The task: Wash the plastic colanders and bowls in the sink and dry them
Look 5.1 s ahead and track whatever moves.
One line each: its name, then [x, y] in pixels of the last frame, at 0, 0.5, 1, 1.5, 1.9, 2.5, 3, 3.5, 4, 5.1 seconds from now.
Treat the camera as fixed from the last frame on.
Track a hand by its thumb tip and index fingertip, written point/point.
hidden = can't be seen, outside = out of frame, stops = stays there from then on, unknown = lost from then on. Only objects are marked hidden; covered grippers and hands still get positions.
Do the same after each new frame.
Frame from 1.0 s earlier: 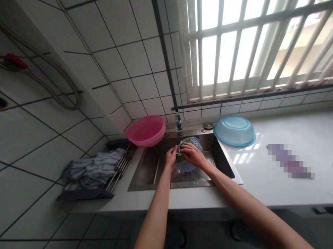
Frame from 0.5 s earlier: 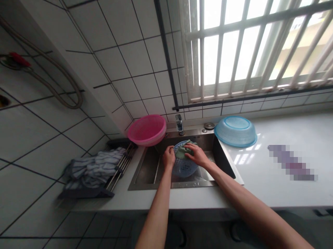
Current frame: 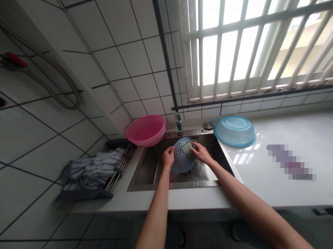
lavender-blue perforated colander: [185, 156] [185, 157] [188, 157] [188, 155] [187, 159] [187, 159] [190, 163] [188, 165] [185, 160] [185, 160]
green dishcloth: [188, 147] [188, 146] [189, 147] [186, 150] [181, 156] [187, 148] [190, 148] [184, 154] [185, 146] [180, 154]
left hand: [173, 147]/[175, 148] [176, 147]/[178, 147] [179, 146]/[180, 147] [180, 148]/[182, 148] [174, 146]/[178, 150] [178, 145]/[179, 151] [181, 150]/[184, 153] [179, 150]/[180, 156] [175, 145]/[175, 155] [176, 145]/[178, 154]
right hand: [191, 148]/[191, 143] [185, 154]/[181, 152] [192, 145]/[189, 141] [188, 150]/[185, 144] [182, 158]/[177, 150] [191, 148]/[187, 143] [193, 147]/[190, 144] [187, 153]/[184, 150] [187, 149]/[183, 145] [183, 155]/[177, 151]

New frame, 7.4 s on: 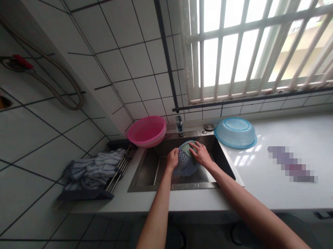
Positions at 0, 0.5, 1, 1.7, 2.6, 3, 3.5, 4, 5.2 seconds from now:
green dishcloth: [188, 149] [183, 152] [191, 142] [191, 143] [185, 144] [185, 148] [192, 145] [194, 142] [191, 146]
left hand: [179, 148]/[181, 153] [173, 145]/[176, 156] [171, 145]/[174, 154] [170, 146]/[172, 155] [165, 149]/[170, 152] [164, 148]/[171, 152] [173, 146]/[176, 155] [175, 146]/[177, 155] [171, 146]/[173, 156]
right hand: [190, 150]/[189, 144] [183, 158]/[177, 152] [194, 144]/[192, 138] [194, 144]/[192, 138] [185, 152]/[183, 142] [177, 165]/[172, 154] [183, 156]/[179, 149] [194, 145]/[191, 138] [191, 146]/[190, 142]

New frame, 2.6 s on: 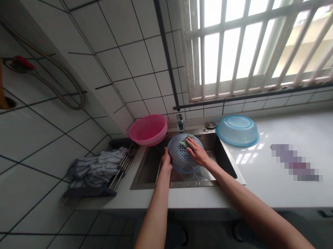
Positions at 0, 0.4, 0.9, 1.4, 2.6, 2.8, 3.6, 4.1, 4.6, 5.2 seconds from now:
green dishcloth: [186, 142] [186, 146] [193, 143] [195, 141] [192, 144] [191, 143] [193, 148] [184, 147] [187, 148] [181, 154]
left hand: [166, 147]/[171, 150] [165, 147]/[172, 150] [174, 144]/[177, 153] [176, 145]/[178, 153] [172, 144]/[174, 154] [173, 144]/[175, 153] [171, 144]/[177, 152] [175, 144]/[177, 152] stops
right hand: [186, 150]/[184, 140] [178, 163]/[172, 152] [184, 154]/[180, 147] [195, 143]/[191, 136] [192, 144]/[191, 141] [193, 145]/[190, 141] [194, 145]/[191, 141] [187, 151]/[182, 146] [190, 149]/[187, 143] [182, 161]/[175, 156]

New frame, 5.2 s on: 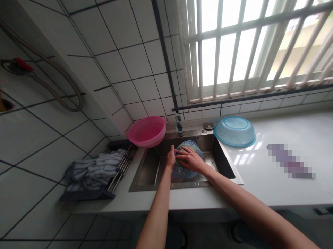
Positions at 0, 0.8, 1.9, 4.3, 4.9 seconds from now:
lavender-blue perforated colander: [187, 160] [186, 162] [185, 154] [147, 128] [147, 129]
green dishcloth: [180, 155] [181, 152] [181, 150] [198, 160] [212, 158]
left hand: [173, 144]/[177, 152] [172, 148]/[176, 154] [165, 147]/[172, 152] [161, 135]/[158, 129] [173, 154]/[175, 153]
right hand: [181, 162]/[174, 157] [182, 158]/[177, 152] [179, 161]/[170, 159] [192, 152]/[195, 156] [218, 145]/[221, 143]

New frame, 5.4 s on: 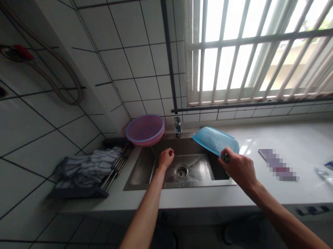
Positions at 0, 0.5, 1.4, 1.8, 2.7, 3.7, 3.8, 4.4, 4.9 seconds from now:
green dishcloth: [226, 158] [215, 158] [201, 158] hidden hidden hidden [203, 162] hidden hidden
translucent blue plastic bowl: [216, 142] [187, 159] [183, 156] [184, 158] [182, 158] [181, 154] [180, 153] [183, 156] [183, 156]
left hand: [172, 154]/[174, 154] [161, 149]/[163, 148] [180, 121]/[183, 117] [178, 151]/[174, 144] [168, 149]/[168, 147] [166, 148]/[166, 145] [166, 147]/[165, 145] [175, 129]/[175, 118] [170, 136]/[167, 131]
right hand: [221, 158]/[225, 157] [197, 152]/[198, 151] [197, 151]/[197, 151] [195, 152]/[196, 151] [193, 150]/[195, 149] [193, 150]/[196, 150] [193, 153]/[196, 153] [197, 151]/[198, 152] [198, 150]/[199, 153]

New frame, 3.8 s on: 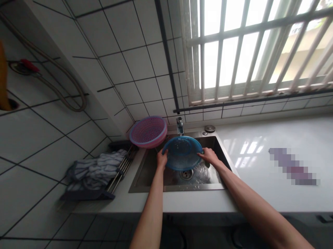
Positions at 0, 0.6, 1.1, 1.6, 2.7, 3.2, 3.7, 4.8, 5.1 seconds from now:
green dishcloth: [207, 163] hidden hidden hidden hidden hidden hidden [191, 153] [181, 161]
translucent blue plastic bowl: [183, 154] [186, 156] [186, 157] [192, 161] [186, 157] [181, 159] [181, 160] [192, 159] [193, 152]
left hand: [169, 148]/[168, 145] [176, 130]/[176, 119] [172, 137]/[169, 132] [180, 156]/[176, 145] [174, 151]/[174, 148] [173, 151]/[169, 147] [175, 152]/[171, 147] [180, 149]/[179, 147] [177, 148]/[183, 151]
right hand: [197, 153]/[200, 153] [200, 150]/[202, 152] [201, 150]/[202, 153] [204, 147]/[204, 148] [199, 154]/[194, 149] [203, 142]/[202, 149] [200, 142]/[201, 151] [195, 138]/[190, 143] [180, 155]/[181, 158]

